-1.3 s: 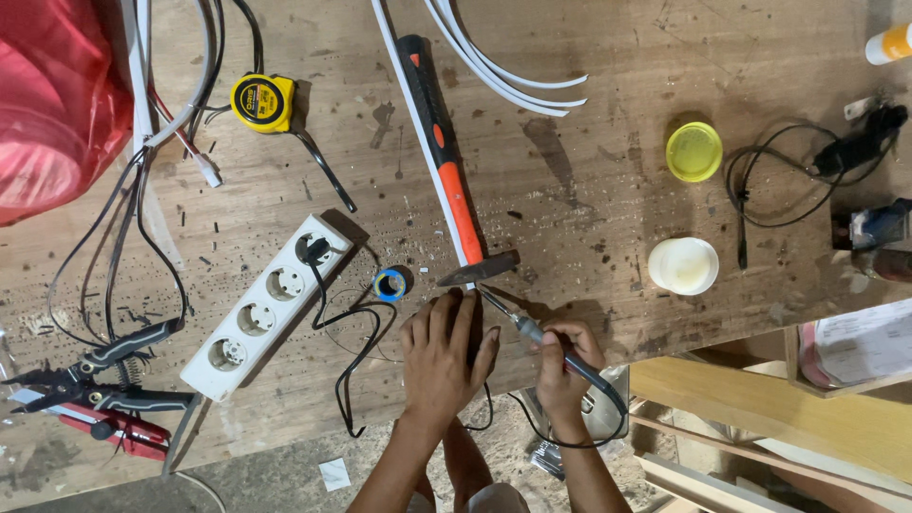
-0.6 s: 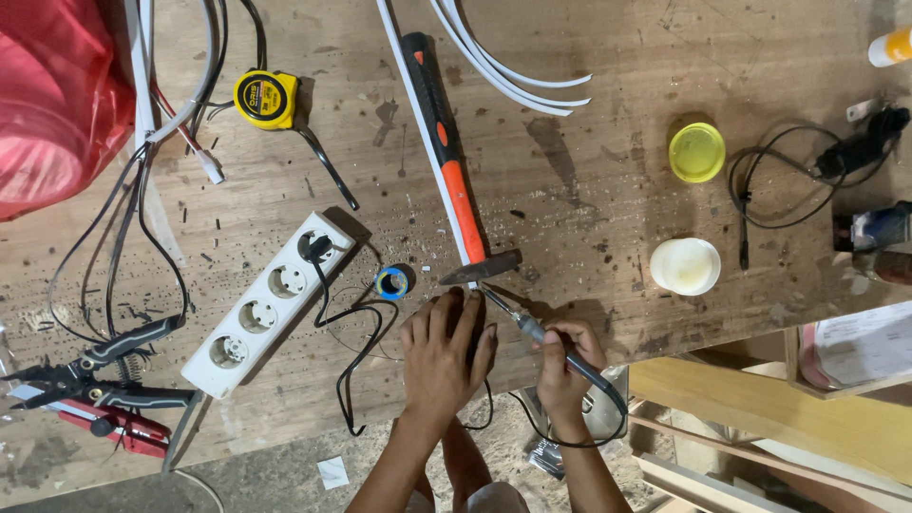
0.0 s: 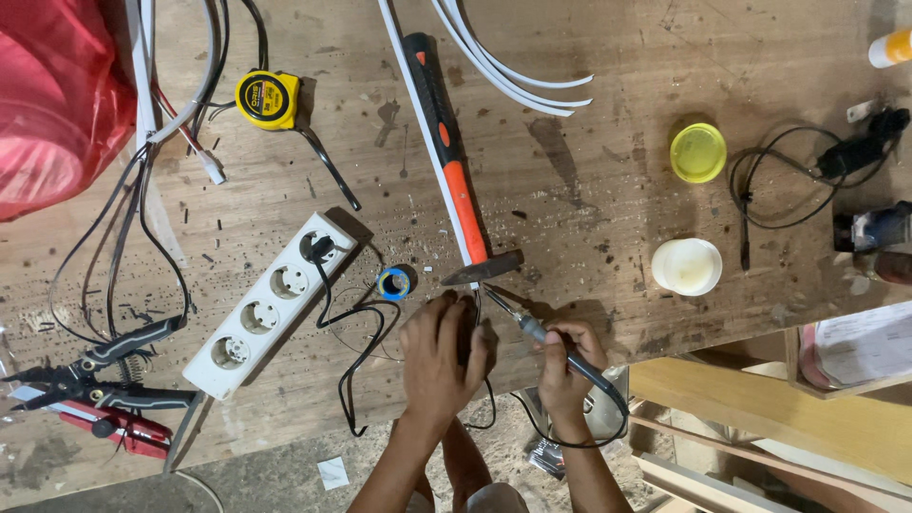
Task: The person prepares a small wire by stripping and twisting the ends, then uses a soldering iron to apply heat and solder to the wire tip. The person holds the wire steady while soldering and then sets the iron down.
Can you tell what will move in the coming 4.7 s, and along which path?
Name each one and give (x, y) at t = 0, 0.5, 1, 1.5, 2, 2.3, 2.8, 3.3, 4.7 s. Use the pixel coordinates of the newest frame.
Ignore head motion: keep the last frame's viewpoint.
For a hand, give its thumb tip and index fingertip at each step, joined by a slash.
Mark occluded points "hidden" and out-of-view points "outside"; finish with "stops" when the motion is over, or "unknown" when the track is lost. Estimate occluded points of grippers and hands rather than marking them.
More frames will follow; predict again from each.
grey soldering iron: (554, 345) (554, 346) (554, 344) (553, 345) (553, 346) (553, 346) (533, 349) (512, 333) (536, 299)
thin black wire: (486, 379) (488, 379) (490, 376) (489, 374) (488, 377) (489, 380) (496, 394) (491, 379) (466, 339)
hammer with orange and black handle: (453, 171) (453, 171) (453, 171) (453, 171) (453, 171) (453, 171) (453, 171) (453, 171) (462, 110)
long white LED strip: (422, 121) (422, 121) (422, 121) (422, 121) (422, 121) (422, 121) (422, 121) (422, 121) (398, 71)
left hand: (481, 331)/(463, 303) (476, 343)/(465, 327) (486, 328)/(477, 324) (486, 329)/(475, 327) (486, 329)/(472, 327) (487, 327)/(474, 323) (482, 339)/(473, 333) (469, 342)/(468, 332) (459, 252)/(447, 256)
right hand: (552, 333)/(550, 331) (551, 333)/(550, 332) (553, 332)/(551, 331) (551, 332)/(548, 330) (552, 334)/(549, 331) (555, 338)/(550, 335) (529, 377)/(527, 342) (531, 370)/(505, 320) (511, 215)/(481, 194)

